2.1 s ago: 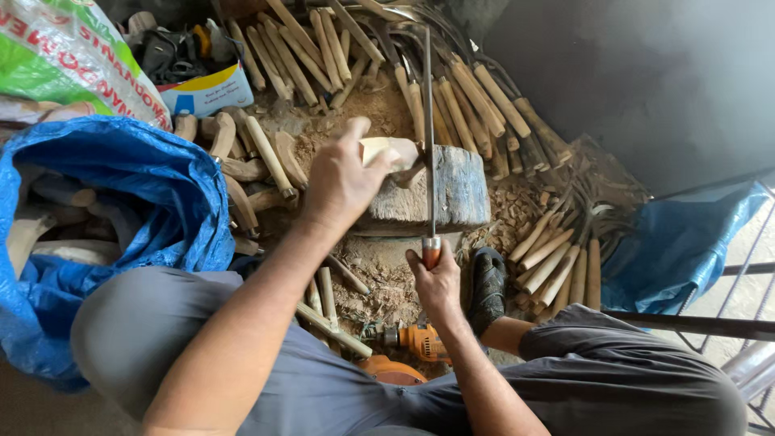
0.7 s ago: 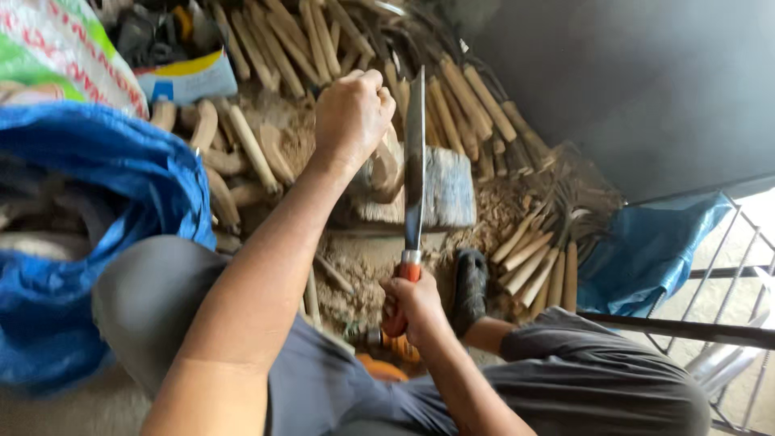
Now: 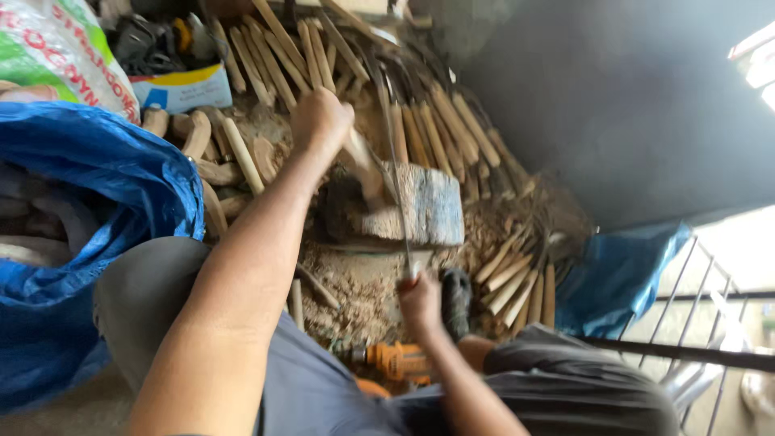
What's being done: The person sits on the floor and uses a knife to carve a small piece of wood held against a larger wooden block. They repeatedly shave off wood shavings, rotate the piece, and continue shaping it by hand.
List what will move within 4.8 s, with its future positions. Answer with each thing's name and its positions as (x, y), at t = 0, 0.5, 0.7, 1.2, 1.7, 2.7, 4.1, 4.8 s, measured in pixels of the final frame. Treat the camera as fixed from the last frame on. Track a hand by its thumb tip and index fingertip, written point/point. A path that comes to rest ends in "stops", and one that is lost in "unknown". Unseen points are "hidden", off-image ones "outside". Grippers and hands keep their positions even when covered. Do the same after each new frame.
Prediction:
long knife with orange handle: (398, 194) (400, 219) (394, 195) (447, 255) (398, 224) (442, 260) (412, 214) (716, 268)
curved carved wooden piece: (356, 155) (371, 167) (354, 162) (362, 158) (364, 171) (373, 160) (375, 187) (372, 197)
left hand: (339, 109)/(337, 118) (360, 97)/(358, 109) (336, 106)/(335, 115) (342, 107)/(335, 115) (346, 103)/(349, 119) (354, 107)/(356, 125) (378, 156)/(364, 133) (366, 200)/(346, 185)
right hand: (410, 273)/(411, 265) (380, 299)/(394, 297) (389, 283)/(399, 279) (432, 266)/(431, 261) (381, 300)/(396, 299) (422, 280)/(420, 277) (388, 301)/(395, 305) (536, 248)/(528, 264)

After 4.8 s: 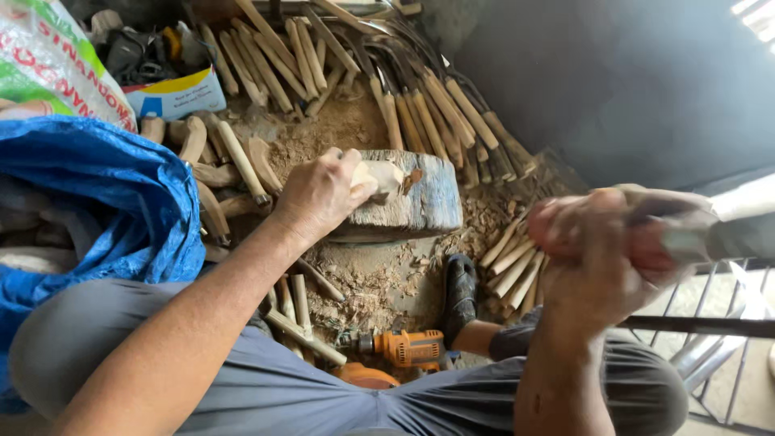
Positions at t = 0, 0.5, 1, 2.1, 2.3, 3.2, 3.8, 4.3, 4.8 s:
long knife with orange handle: (721, 239) (412, 184) (541, 222) (398, 205) (403, 167) (384, 169) (489, 149) (448, 136) (402, 159)
curved carved wooden piece: (373, 179) (356, 172) (370, 159) (348, 194) (343, 189) (337, 181) (354, 162) (362, 155) (356, 151)
left hand: (367, 182)/(347, 167) (361, 172)/(343, 154) (367, 165)/(347, 156) (342, 193)/(328, 165) (317, 215)/(319, 171) (311, 195)/(311, 170) (343, 178)/(344, 157) (350, 181)/(352, 152) (344, 187)/(338, 159)
right hand: (537, 225)/(528, 240) (395, 268)/(402, 267) (454, 231)/(454, 234) (391, 264)/(396, 275) (392, 268)/(402, 267) (393, 265)/(396, 260) (425, 243)/(437, 246) (423, 258)/(428, 254) (409, 264)/(413, 258)

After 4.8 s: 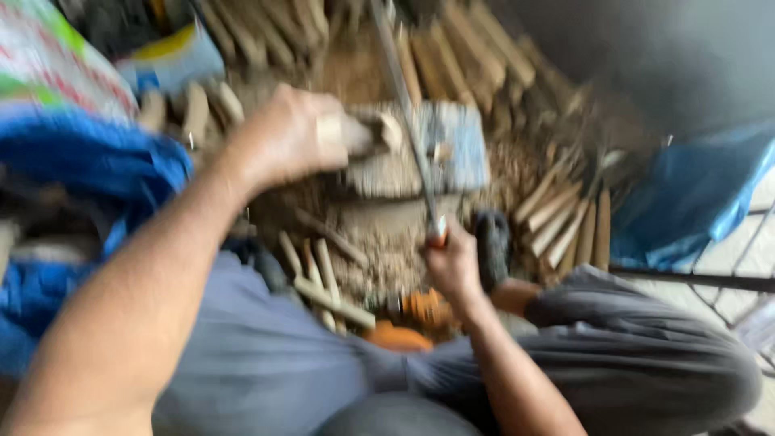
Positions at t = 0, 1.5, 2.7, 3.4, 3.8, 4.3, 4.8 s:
long knife with orange handle: (412, 133) (424, 173) (386, 120) (403, 138) (501, 103) (458, 116) (417, 120)
curved carved wooden piece: (354, 133) (356, 169) (361, 153) (370, 154) (367, 164) (372, 168) (371, 179)
left hand: (344, 177)/(334, 145) (339, 184)/(333, 151) (358, 183)/(345, 133) (363, 188)/(352, 139) (356, 208)/(342, 153) (360, 210)/(349, 149) (361, 210)/(344, 144)
right hand: (426, 251)/(431, 244) (421, 249)/(422, 242) (419, 233)/(429, 228) (415, 237)/(417, 233) (437, 227)/(448, 222) (431, 233)/(440, 227) (420, 236)/(432, 232)

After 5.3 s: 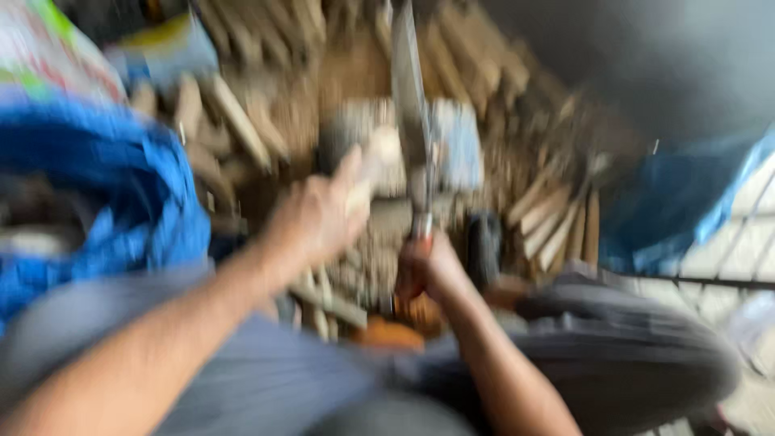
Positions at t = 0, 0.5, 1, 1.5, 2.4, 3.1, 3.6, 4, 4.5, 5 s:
long knife with orange handle: (415, 151) (403, 168) (432, 178) (431, 139) (415, 139) (423, 169) (430, 159) (443, 172) (456, 129) (464, 129)
curved carved wooden piece: (371, 170) (361, 200) (343, 195) (348, 189) (354, 147) (357, 164) (358, 150) (355, 157) (359, 163) (364, 146)
left hand: (363, 230)/(350, 160) (359, 235)/(345, 170) (344, 229)/(317, 193) (335, 222)/(323, 185) (305, 153)/(329, 148) (325, 136)/(337, 135) (303, 142)/(324, 144) (319, 147)/(323, 151) (326, 141)/(336, 143) (335, 136)/(339, 135)
right hand: (403, 257)/(412, 255) (402, 258)/(406, 244) (412, 250)/(424, 248) (417, 246)/(429, 243) (416, 256)/(423, 247) (420, 264)/(428, 256) (420, 256)/(427, 246) (433, 249)/(439, 246) (432, 246)/(447, 245) (438, 244)/(448, 242)

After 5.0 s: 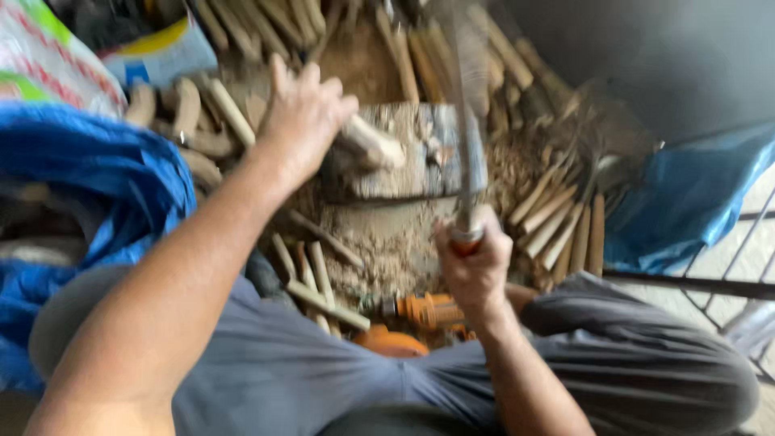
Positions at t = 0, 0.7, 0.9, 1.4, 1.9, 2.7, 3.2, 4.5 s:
long knife with orange handle: (467, 127) (428, 155) (413, 144) (398, 162) (400, 164) (400, 164) (400, 164) (419, 154)
curved carved wooden piece: (364, 139) (358, 146) (355, 142) (357, 159) (375, 192) (366, 161) (378, 157) (339, 135)
left hand: (335, 129)/(338, 128) (318, 136)/(326, 130) (314, 128)/(329, 127) (339, 217)/(339, 161) (369, 242)/(376, 195) (324, 154)/(327, 98) (343, 118)/(352, 72) (354, 113)/(330, 81)
right hand: (439, 242)/(449, 241) (426, 242)/(432, 237) (414, 252)/(422, 244) (413, 244)/(428, 224) (434, 230)/(448, 193) (398, 250)/(425, 198) (397, 256)/(405, 200) (422, 251)/(432, 234)

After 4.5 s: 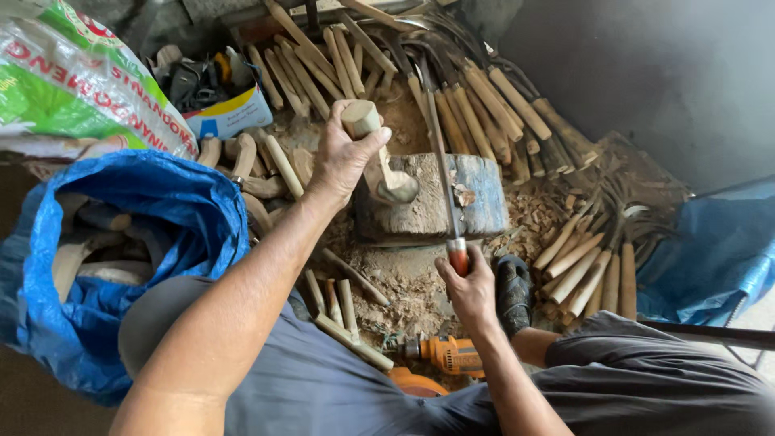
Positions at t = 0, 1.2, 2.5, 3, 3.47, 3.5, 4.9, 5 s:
long knife with orange handle: (444, 176) (425, 186) (464, 192) (552, 188) (425, 214) (424, 213) (423, 168) (421, 193)
curved carved wooden piece: (375, 155) (399, 172) (382, 155) (372, 161) (367, 177) (367, 177) (373, 143) (366, 172)
left hand: (390, 136)/(371, 111) (414, 166)/(401, 148) (396, 165)/(379, 138) (393, 168)/(377, 141) (358, 126)/(336, 116) (356, 129)/(335, 120) (377, 155)/(351, 137) (369, 149)/(345, 134)
right hand: (444, 269)/(454, 254) (431, 263)/(433, 264) (446, 253)/(448, 254) (483, 233)/(495, 229) (418, 275)/(427, 271) (418, 277)/(427, 273) (407, 277)/(416, 277) (426, 271)/(432, 272)

